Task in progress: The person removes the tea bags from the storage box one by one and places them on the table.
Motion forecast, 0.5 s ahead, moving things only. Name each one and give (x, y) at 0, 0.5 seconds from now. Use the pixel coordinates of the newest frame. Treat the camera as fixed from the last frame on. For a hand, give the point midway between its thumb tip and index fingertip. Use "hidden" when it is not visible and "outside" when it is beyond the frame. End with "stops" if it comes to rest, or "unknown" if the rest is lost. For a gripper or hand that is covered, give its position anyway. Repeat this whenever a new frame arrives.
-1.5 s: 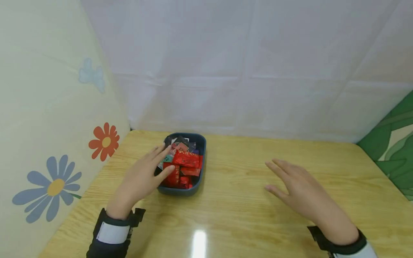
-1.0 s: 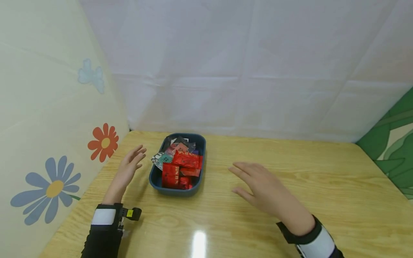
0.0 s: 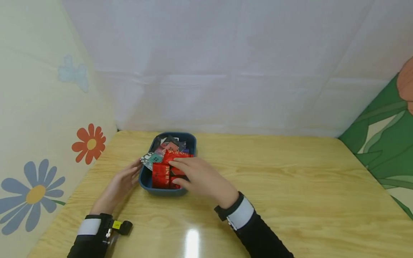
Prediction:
right hand: (180, 173) (169, 168)

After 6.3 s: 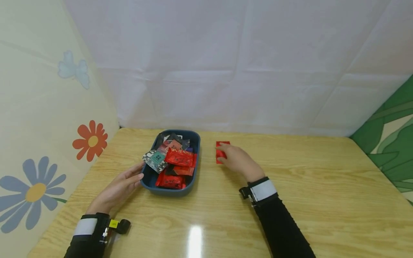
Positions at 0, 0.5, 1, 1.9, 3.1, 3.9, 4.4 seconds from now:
blue plastic storage box: (172, 163) (169, 170) (169, 176) stops
puffy red tea bag: (179, 158) (179, 158) (179, 158) (179, 158) (179, 158) (183, 171) (178, 171)
black and teal patterned tea bag: (156, 161) (156, 161) (156, 161) (154, 169) (158, 189) stops
left hand: (152, 169) (149, 178) (149, 186) (151, 170) (161, 153) (161, 159) (161, 159)
right hand: (224, 154) (223, 153) (226, 151) (224, 151) (222, 153) (182, 171) (180, 175)

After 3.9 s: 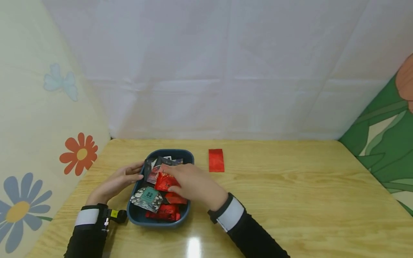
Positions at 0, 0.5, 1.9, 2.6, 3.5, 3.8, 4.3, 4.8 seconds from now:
puffy red tea bag: (166, 182) (163, 183) (185, 163) (212, 152) (231, 158) (231, 158) (231, 157) (235, 161)
right hand: (174, 180) (172, 184) (196, 168) (223, 154) (244, 161) (243, 162) (244, 157) (236, 149)

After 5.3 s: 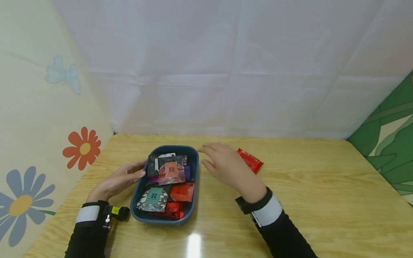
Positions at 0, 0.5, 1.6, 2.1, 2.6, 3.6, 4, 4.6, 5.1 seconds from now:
black and teal patterned tea bag: (153, 198) (153, 198) (148, 201) (149, 201) (151, 201) (159, 184) (183, 173) (203, 169) (230, 156)
right hand: (208, 156) (175, 186) (157, 205) (157, 204) (158, 204) (167, 188) (189, 179) (209, 174) (236, 159)

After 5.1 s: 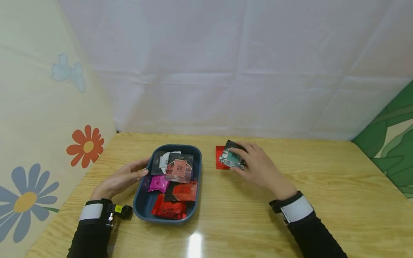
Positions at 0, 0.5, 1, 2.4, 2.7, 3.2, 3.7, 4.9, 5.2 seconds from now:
black and teal patterned tea bag: (233, 156) (255, 150) (271, 150) (274, 160) (275, 160) (277, 162) stops
right hand: (240, 159) (260, 153) (276, 151) (282, 161) (283, 160) (272, 154) (254, 153) (184, 163) (178, 170)

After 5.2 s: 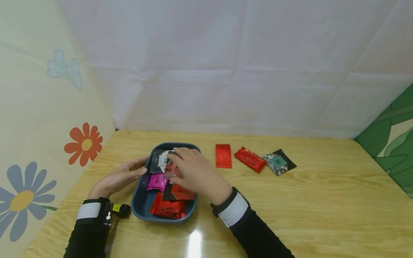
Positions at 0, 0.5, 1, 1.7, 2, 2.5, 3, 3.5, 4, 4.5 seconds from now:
black and pink tea bag: (172, 168) (173, 168) (173, 167) (172, 168) (172, 163) (195, 159) (234, 156) (271, 158) (302, 158) (310, 164)
right hand: (177, 168) (182, 171) (183, 170) (182, 170) (182, 166) (205, 158) (243, 156) (280, 158) (311, 156) (322, 163)

